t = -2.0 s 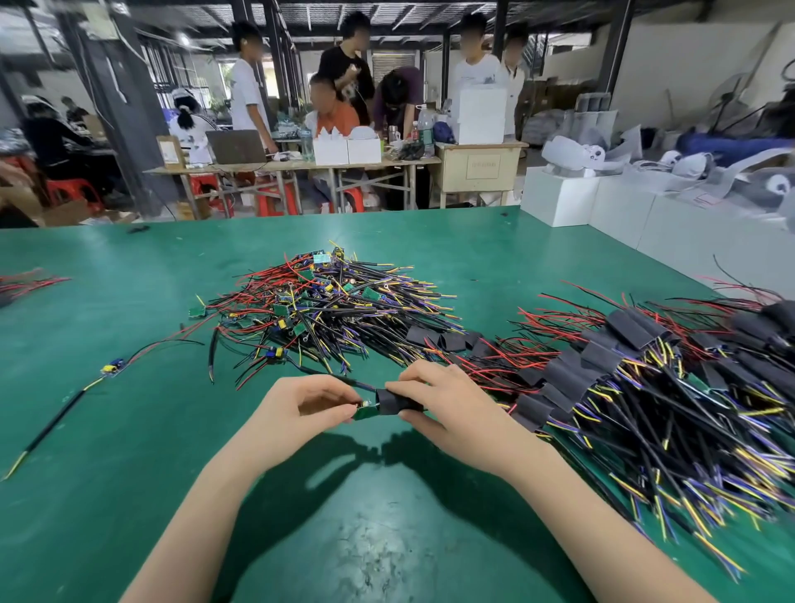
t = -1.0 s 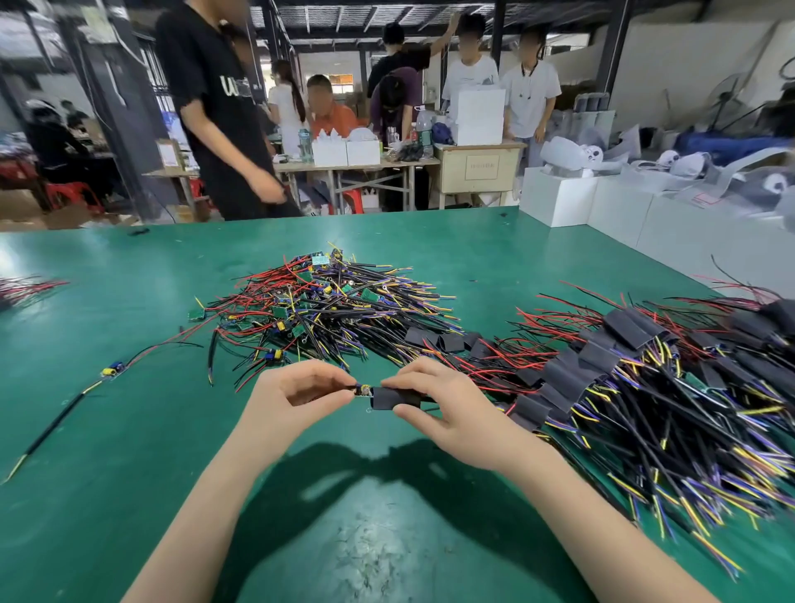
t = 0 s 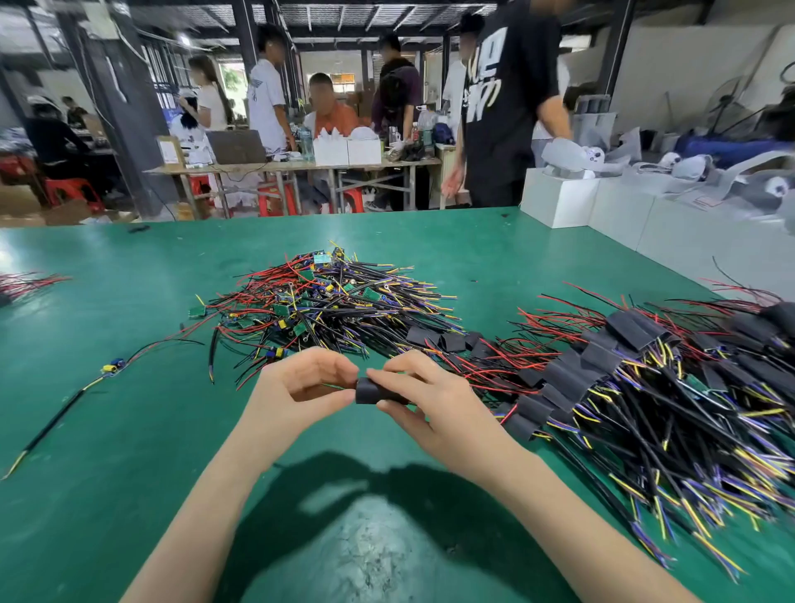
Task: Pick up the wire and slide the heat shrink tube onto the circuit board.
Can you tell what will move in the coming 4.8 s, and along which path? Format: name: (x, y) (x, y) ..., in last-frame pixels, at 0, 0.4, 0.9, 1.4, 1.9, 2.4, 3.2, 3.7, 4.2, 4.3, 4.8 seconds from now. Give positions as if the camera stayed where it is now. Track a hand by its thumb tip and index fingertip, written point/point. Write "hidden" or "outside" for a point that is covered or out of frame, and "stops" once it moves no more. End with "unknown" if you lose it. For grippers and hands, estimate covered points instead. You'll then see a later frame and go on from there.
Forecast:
wire with circuit board: (358, 389) (546, 292) hidden hidden hidden hidden hidden hidden hidden hidden hidden
black heat shrink tube: (376, 392) (560, 297) hidden hidden hidden hidden hidden hidden hidden hidden hidden
wire with circuit board: (273, 354) (273, 354) (273, 354) (271, 356) (253, 445) (267, 430) (299, 424) (364, 421) (377, 414) (379, 414) (384, 413)
black heat shrink tube: (453, 342) (453, 342) (452, 342) (450, 342) (449, 334) (434, 383) (429, 414) (402, 413) (399, 415) (399, 415) (406, 419)
left hand: (352, 398)/(351, 377) (326, 373)/(333, 358) (317, 397)/(319, 366) (323, 387)/(326, 378) (350, 387)/(346, 391) (361, 395)/(366, 399) (327, 433)/(322, 426) (374, 440)/(371, 405) (373, 417)/(380, 399) stops
right hand: (382, 400)/(370, 372) (560, 310)/(567, 282) (455, 330)/(442, 318) (456, 346)/(450, 336) (455, 333)/(461, 330) (440, 397)/(432, 375) (429, 419)/(423, 416) (402, 424)/(397, 404) (404, 421)/(388, 408) (403, 423)/(389, 404) (401, 434)/(387, 406)

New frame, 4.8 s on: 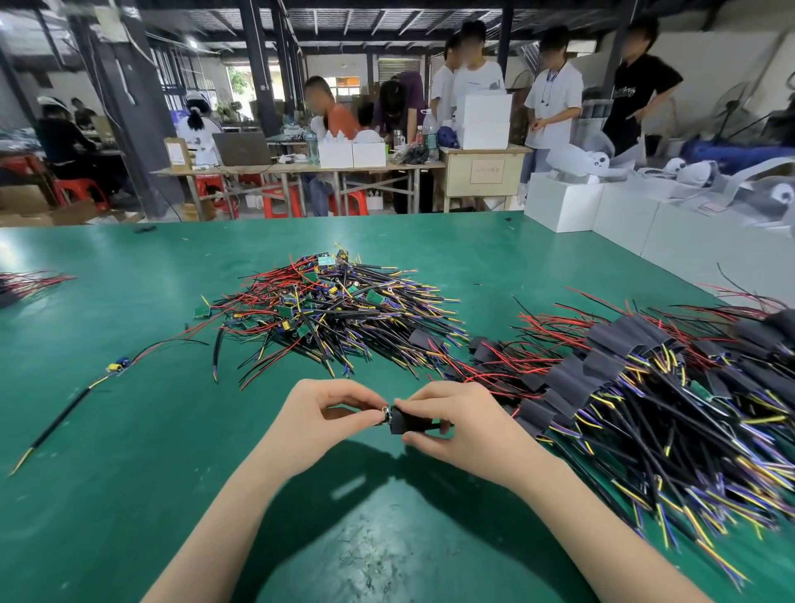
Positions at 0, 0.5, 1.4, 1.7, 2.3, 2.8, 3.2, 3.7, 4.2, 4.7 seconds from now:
wire with circuit board: (388, 415) (396, 398) (402, 425) (403, 421) (403, 425) (407, 423) (405, 426) (399, 421) (400, 430) (390, 412)
black heat shrink tube: (409, 421) (419, 400) (423, 426) (423, 423) (423, 427) (428, 425) (426, 429) (426, 421) (422, 430) (410, 410)
left hand: (378, 416)/(385, 407) (383, 405)/(389, 396) (396, 427)/(398, 411) (397, 426)/(399, 412) (398, 426)/(400, 412) (404, 426)/(405, 410) (404, 432)/(410, 415) (394, 432)/(397, 410) (399, 440)/(404, 421) (381, 423)/(385, 402)
right hand: (403, 437)/(390, 408) (417, 410)/(401, 391) (417, 445)/(410, 420) (423, 441)/(411, 420) (421, 445)/(410, 423) (419, 446)/(415, 426) (413, 447)/(417, 428) (414, 440)/(418, 420) (413, 448)/(409, 422) (410, 415)/(421, 414)

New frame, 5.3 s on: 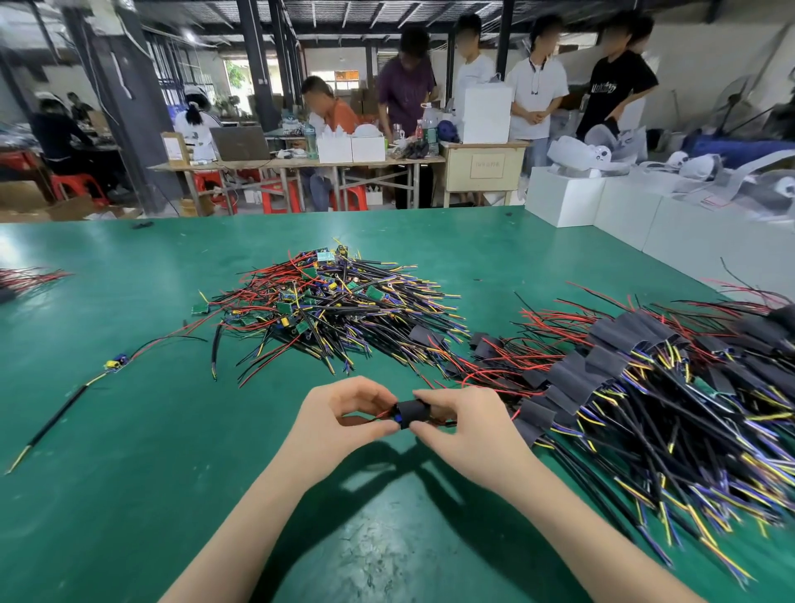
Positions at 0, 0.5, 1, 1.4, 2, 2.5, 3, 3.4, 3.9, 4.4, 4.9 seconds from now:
wire with circuit board: (397, 416) (391, 407) (631, 311) hidden hidden hidden hidden hidden hidden hidden hidden
black heat shrink tube: (412, 412) (408, 402) (634, 310) hidden hidden hidden hidden hidden hidden hidden hidden
wire with circuit board: hidden hidden hidden hidden hidden (279, 330) (274, 336) (342, 424) (278, 459) (283, 457) (304, 437)
black heat shrink tube: (422, 334) (422, 334) (422, 334) (422, 334) (426, 337) (432, 329) (445, 380) (453, 383) (451, 398) (434, 418) (442, 409)
left hand: (395, 427)/(392, 406) (394, 425)/(393, 387) (361, 391)/(363, 370) (354, 394)/(362, 381) (319, 391)/(332, 383) (305, 371)/(321, 333) (326, 392)/(329, 377) (376, 414)/(386, 415) (385, 414)/(399, 409) (396, 425)/(410, 418) (334, 450)/(332, 445)
right hand: (411, 420)/(412, 401) (410, 414)/(405, 379) (632, 312)/(654, 305) (497, 295)/(498, 294) (428, 344)/(425, 331) (428, 337)/(424, 326) (448, 382)/(425, 357) (449, 390)/(435, 358) (448, 415)/(435, 388) (434, 434)/(418, 404) (447, 427)/(433, 401)

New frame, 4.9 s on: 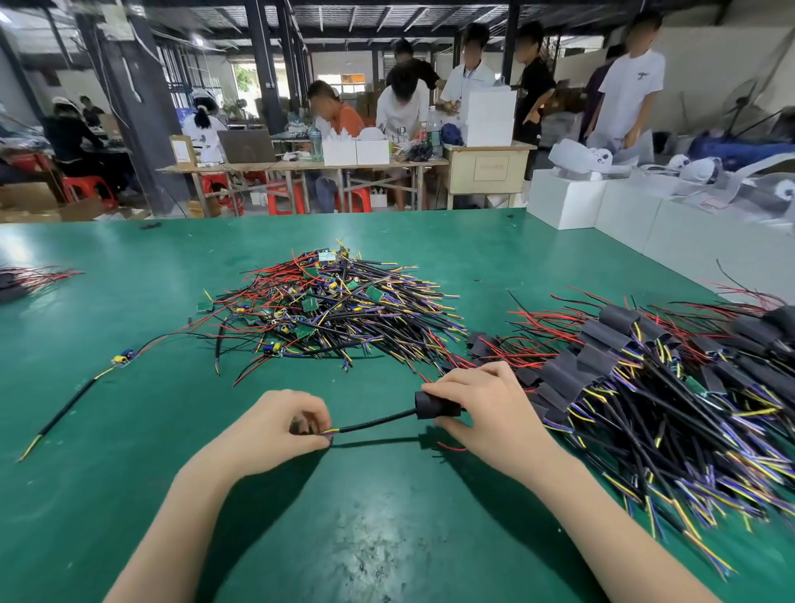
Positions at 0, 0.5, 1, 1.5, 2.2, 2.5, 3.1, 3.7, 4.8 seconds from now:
wire with circuit board: (302, 429) (371, 435) (381, 419) (377, 414) (421, 320) (592, 324) hidden hidden hidden
black heat shrink tube: (436, 404) (426, 413) (412, 416) (403, 415) (432, 324) (597, 327) (598, 338) stops
wire with circuit board: hidden hidden hidden hidden hidden (267, 348) (287, 347) (285, 414) (288, 435)
black heat shrink tube: hidden hidden (478, 345) (478, 345) (478, 345) (478, 345) (466, 336) (455, 328) (438, 379)
left hand: (331, 443)/(329, 438) (382, 450)/(383, 409) (376, 425)/(381, 418) (375, 427)/(374, 407) (318, 352)/(324, 335) (303, 372)/(310, 365) (327, 366)/(326, 366) (341, 383)/(346, 394) (348, 393)/(360, 399)
right hand: (441, 422)/(427, 397) (433, 431)/(420, 406) (413, 434)/(400, 402) (408, 429)/(395, 396) (461, 330)/(449, 297) (603, 337)/(615, 313) (480, 339)/(470, 335) (450, 319)/(450, 322) (446, 395)/(436, 370)

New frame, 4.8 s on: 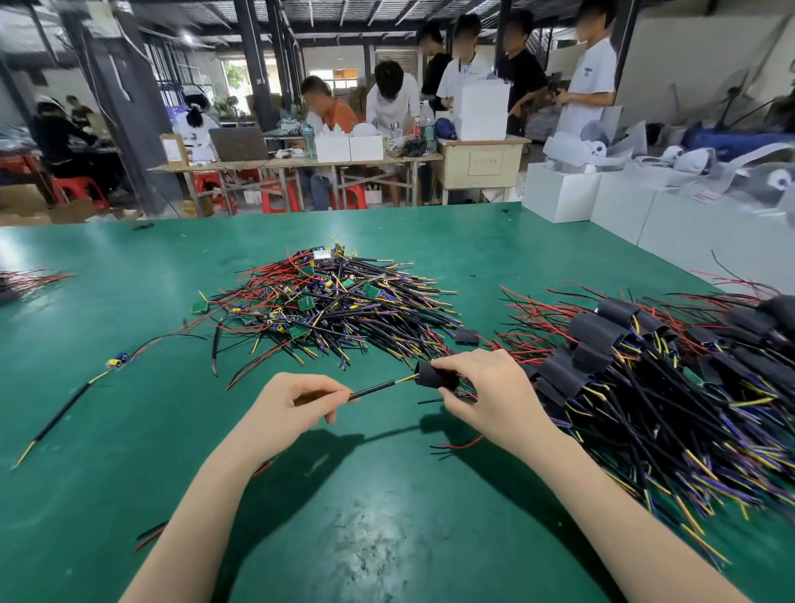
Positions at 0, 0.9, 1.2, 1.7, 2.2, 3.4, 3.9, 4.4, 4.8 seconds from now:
wire with circuit board: (286, 435) (365, 415) (365, 402) (369, 412) (369, 404) stops
black heat shrink tube: (436, 375) (403, 410) stops
left hand: (346, 391)/(358, 397) (351, 428)/(354, 426) (344, 401)/(358, 406) (366, 399)/(366, 415) (360, 401)/(369, 410) (370, 418)/(370, 404) stops
right hand: (445, 392)/(434, 367) (420, 416)/(402, 403) (412, 415)/(399, 392) (418, 410)/(401, 391) (420, 409)/(404, 391) (410, 413)/(399, 395) (402, 431)/(398, 397) (402, 424)/(394, 398) (401, 418)/(390, 396)

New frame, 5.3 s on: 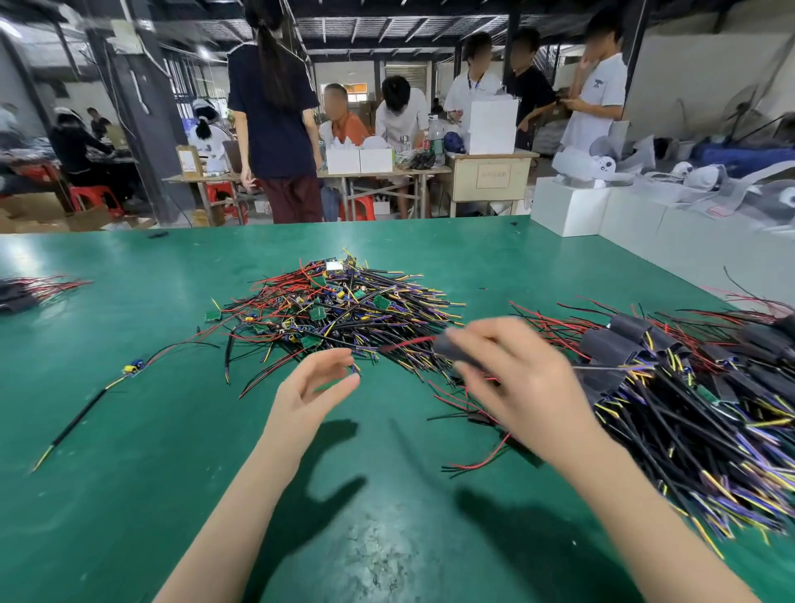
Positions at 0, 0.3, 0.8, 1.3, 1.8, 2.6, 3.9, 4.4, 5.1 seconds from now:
wire with circuit board: (441, 342) (619, 333) hidden hidden hidden hidden hidden hidden hidden
black heat shrink tube: (455, 348) (622, 333) hidden hidden hidden hidden hidden hidden hidden
wire with circuit board: hidden hidden (306, 341) (306, 341) (325, 365) (331, 380) (323, 411) (317, 409) (311, 401)
black heat shrink tube: (476, 350) (476, 350) (476, 350) (476, 350) (476, 350) (476, 350) (476, 350) (475, 348) (461, 359)
left hand: (354, 382)/(352, 358) (354, 391)/(357, 378) (348, 402)/(357, 395) (352, 400)/(359, 394) (345, 404)/(354, 399) (335, 404)/(346, 398) (355, 407)/(358, 424) (347, 402)/(351, 417) (342, 392)/(348, 412)
right hand: (464, 358)/(456, 328) (614, 338)/(630, 323) (402, 348)/(413, 309) (403, 324)/(404, 328) (410, 316)/(418, 324) (349, 371)/(364, 359) (493, 353)/(489, 355) (480, 346)/(482, 334) (466, 372)/(459, 358)

